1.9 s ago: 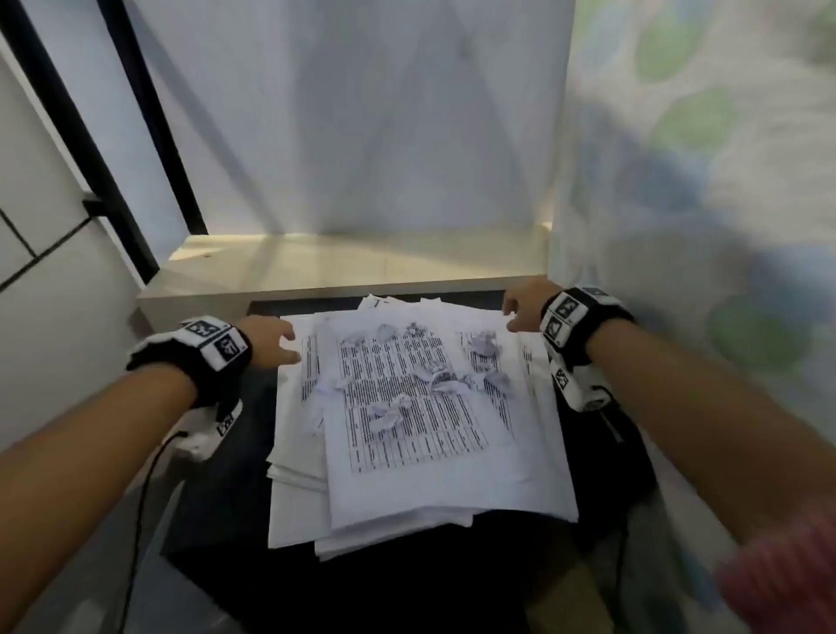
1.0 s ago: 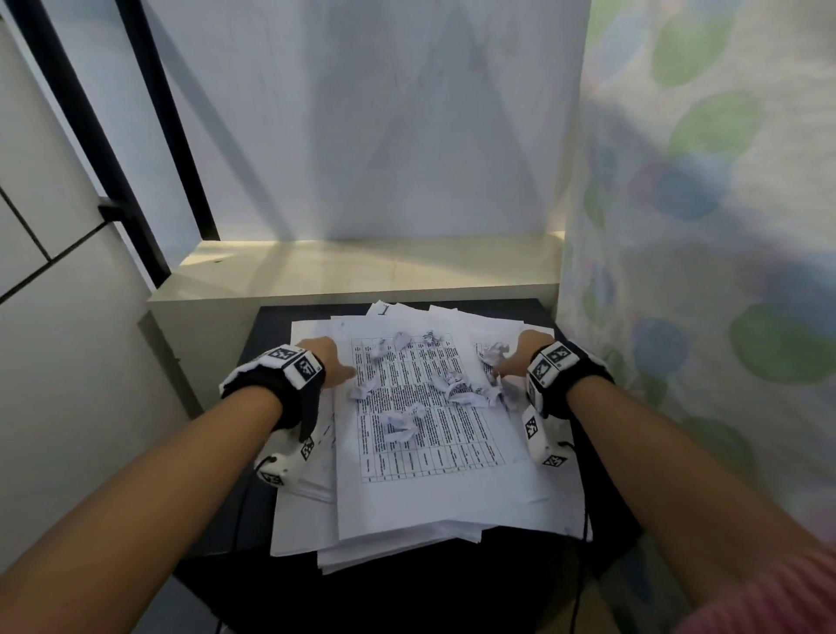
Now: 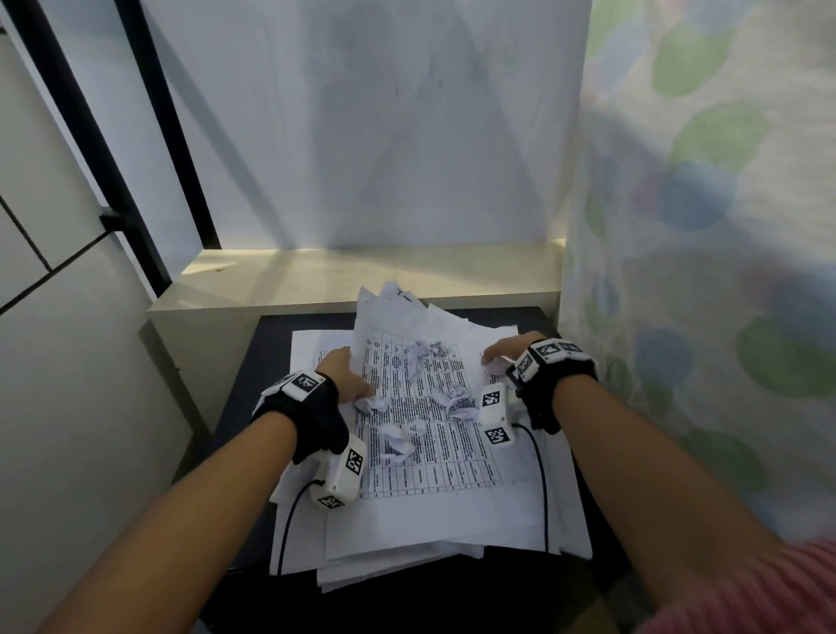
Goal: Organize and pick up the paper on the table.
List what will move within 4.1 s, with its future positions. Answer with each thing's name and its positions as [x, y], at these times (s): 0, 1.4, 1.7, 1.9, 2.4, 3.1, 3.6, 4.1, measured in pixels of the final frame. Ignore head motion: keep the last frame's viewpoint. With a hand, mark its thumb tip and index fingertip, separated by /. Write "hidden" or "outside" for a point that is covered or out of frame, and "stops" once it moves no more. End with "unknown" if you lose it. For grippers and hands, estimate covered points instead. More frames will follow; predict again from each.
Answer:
stack of printed paper sheets: [421, 416] [390, 337] [385, 341] [381, 343] [381, 343] [395, 263] [388, 244] [394, 244]
crumpled paper scraps: [434, 405] [454, 464] [457, 463] [450, 462] [459, 459] [472, 462] stops
left hand: [370, 389]/[357, 370] [338, 313]/[328, 283] [336, 321]/[327, 291] [336, 322]/[326, 292] [334, 321]/[324, 292] [336, 247]/[316, 219] [331, 226]/[310, 201] [337, 231]/[312, 199]
right hand: [492, 360]/[511, 352] [493, 307]/[534, 332] [518, 357]/[532, 349] [512, 355]/[529, 348] [516, 341]/[508, 344] [504, 231]/[487, 241] [553, 181]/[469, 194] [459, 223]/[474, 200]

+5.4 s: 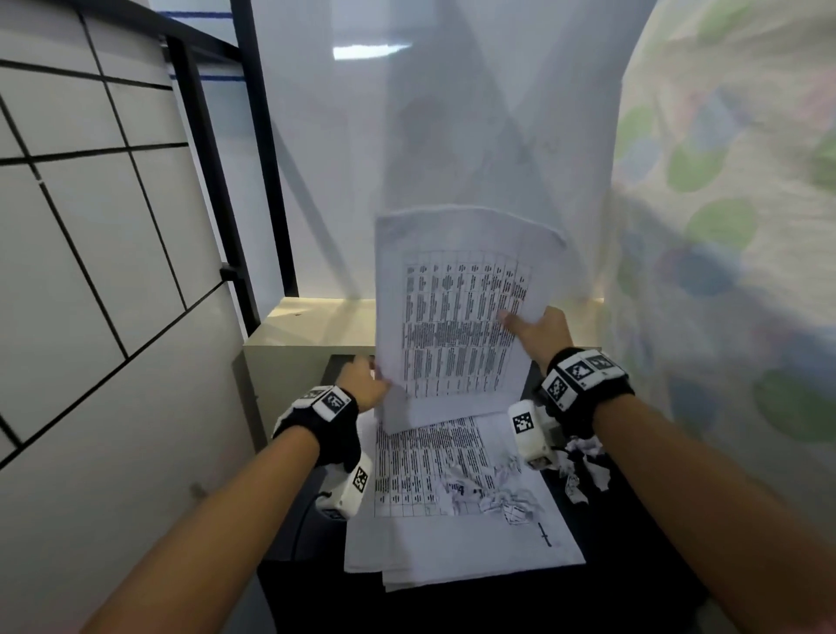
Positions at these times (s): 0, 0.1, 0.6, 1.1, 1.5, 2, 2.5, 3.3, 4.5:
stack of printed paper sheets: [460, 327] [472, 314] [528, 287] [530, 290] [513, 278] [491, 293] [503, 280] [450, 321] [448, 319]
left hand: [391, 378]/[377, 372] [389, 413]/[352, 392] [423, 469]/[379, 441] [411, 397]/[397, 406] [395, 347]/[394, 324] [411, 303]/[402, 281] [478, 362]/[453, 283] [412, 284]/[396, 270] [397, 288]/[387, 266]
right hand: [498, 310]/[502, 315] [513, 295]/[516, 302] [570, 278]/[577, 279] [569, 282]/[577, 283] [551, 277]/[557, 276] [525, 273]/[528, 272] [532, 253]/[524, 248] [482, 291]/[488, 277] [490, 291]/[506, 267]

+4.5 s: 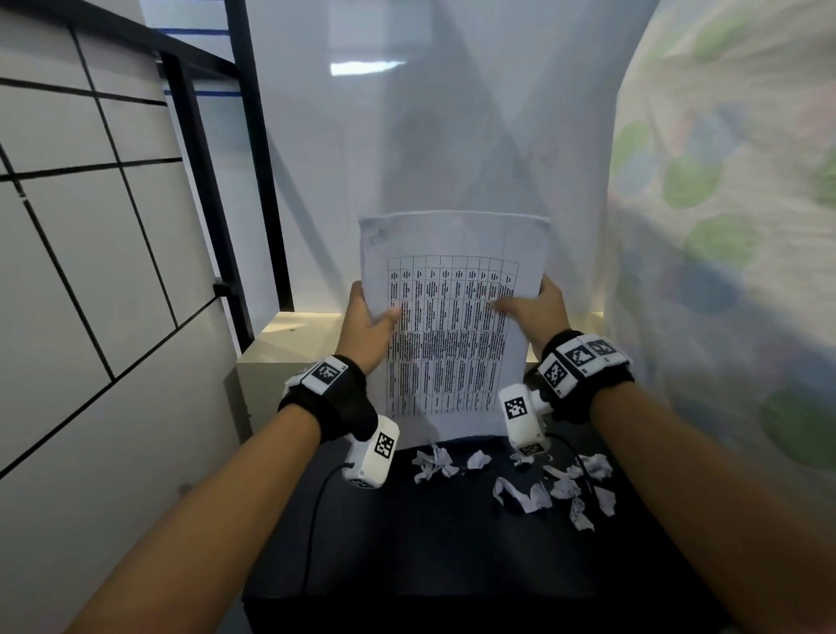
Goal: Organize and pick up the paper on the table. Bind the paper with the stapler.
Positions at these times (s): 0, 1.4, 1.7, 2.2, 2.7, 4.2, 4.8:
stack of printed paper sheets: [447, 337] [443, 350] [444, 339] [448, 344] [437, 349] [446, 353] [438, 357]
black stapler: hidden hidden hidden hidden hidden [633, 428] [479, 166]
left hand: [394, 306]/[383, 283] [379, 282]/[369, 284] [385, 264]/[363, 252] [385, 308]/[380, 299] [373, 284]/[369, 282] [385, 284]/[376, 276] [392, 287]/[383, 268]
right hand: [490, 309]/[506, 283] [489, 298]/[497, 284] [490, 276]/[505, 268] [492, 314]/[513, 292] [480, 325]/[490, 315] [621, 427]/[622, 436] [450, 135]/[478, 127]

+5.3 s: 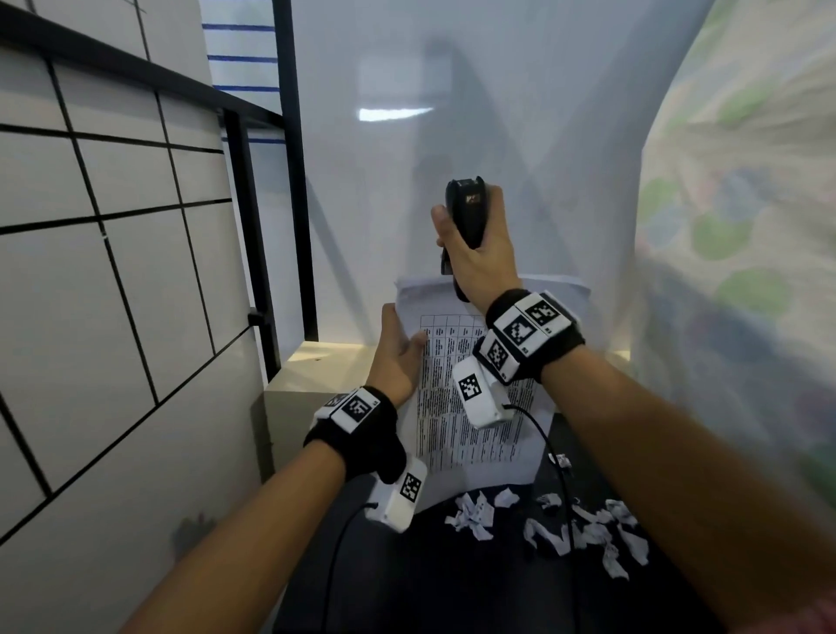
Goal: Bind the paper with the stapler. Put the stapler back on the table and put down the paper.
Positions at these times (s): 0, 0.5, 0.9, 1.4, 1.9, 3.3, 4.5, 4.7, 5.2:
stack of printed paper sheets: [464, 399] [476, 396] [480, 405] [482, 404] [476, 404] [463, 363] [360, 448] [360, 486] [440, 495]
black stapler: [465, 230] [499, 235] [443, 236] [437, 234] [512, 221] hidden hidden hidden hidden
left hand: [424, 327]/[417, 319] [427, 327]/[421, 309] [434, 329]/[428, 311] [448, 338]/[441, 319] [432, 335]/[429, 303] [406, 296]/[398, 264] [303, 457]/[300, 430] [303, 493]/[300, 470] [387, 491]/[377, 476]
right hand: [433, 205]/[456, 196] [472, 205]/[491, 205] [419, 203]/[426, 217] [408, 204]/[419, 232] [516, 173]/[506, 194] [596, 454]/[631, 421] [418, 510]/[432, 506] [417, 546]/[428, 511] [503, 542]/[506, 508]

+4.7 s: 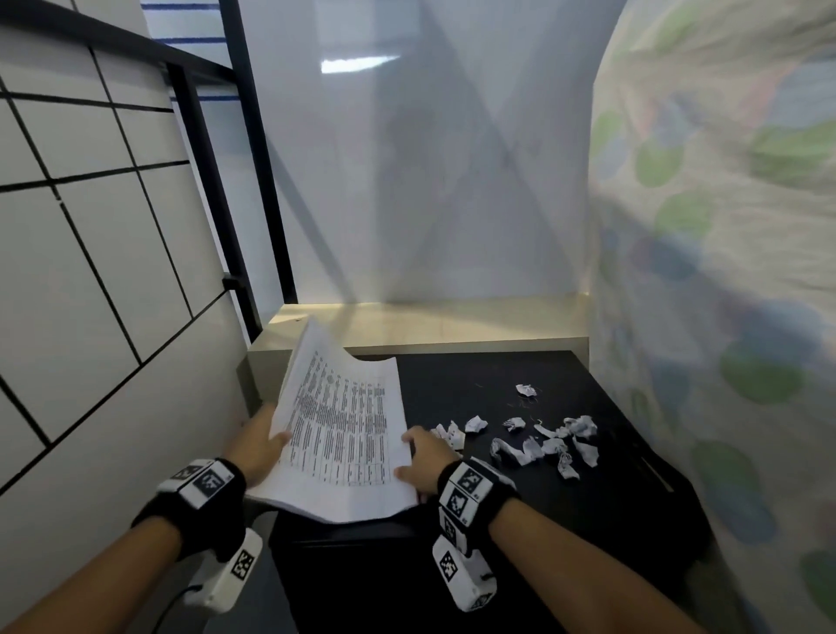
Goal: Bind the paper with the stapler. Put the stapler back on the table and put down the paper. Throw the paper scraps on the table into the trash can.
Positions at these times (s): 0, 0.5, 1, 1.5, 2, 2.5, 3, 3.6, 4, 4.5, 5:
stack of printed paper sheets: [340, 421] [414, 424] [376, 430] [375, 420] stops
crumpled paper scraps: [536, 444] [536, 444] [536, 444] [500, 426] [537, 434] [541, 445] stops
left hand: [288, 431]/[285, 413] [367, 426]/[358, 414] [326, 437]/[318, 423] [381, 408]/[373, 383] [476, 433]/[475, 409] [496, 447]/[502, 419] [488, 434]/[487, 416] [486, 435]/[488, 421] [471, 393]/[482, 390] [474, 402]/[480, 389] [479, 436]/[485, 411]
right hand: [395, 468]/[405, 440] [473, 459]/[476, 432] [430, 467]/[434, 451] [498, 448]/[489, 411] [526, 406]/[522, 398] [536, 387]/[526, 384] [515, 412]/[507, 420] [528, 419]/[524, 411] [504, 411]/[508, 414] [512, 404]/[495, 405] [511, 426]/[497, 419]

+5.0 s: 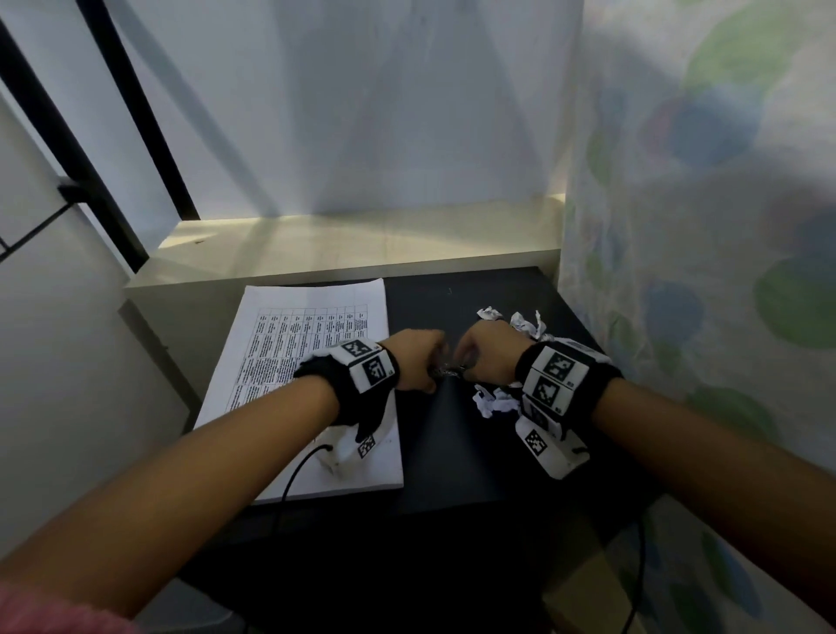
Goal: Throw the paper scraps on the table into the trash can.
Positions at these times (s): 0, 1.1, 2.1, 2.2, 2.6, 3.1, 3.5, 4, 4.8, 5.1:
left hand: [432, 382]/[438, 350] [423, 366]/[431, 355] [452, 387]/[452, 374] [459, 386]/[462, 374] [473, 390]/[482, 376] [470, 383]/[465, 374] [477, 379]/[469, 359] [471, 379]/[463, 360] [172, 427]/[151, 431] [10, 548]/outside
right hand: [470, 367]/[454, 359] [458, 373]/[445, 378] [476, 346]/[470, 351] [483, 345]/[476, 351] [497, 336]/[493, 341] [498, 347]/[495, 351] [499, 346]/[497, 349] [500, 349]/[498, 353] [266, 402]/[269, 408] [55, 542]/[64, 535]

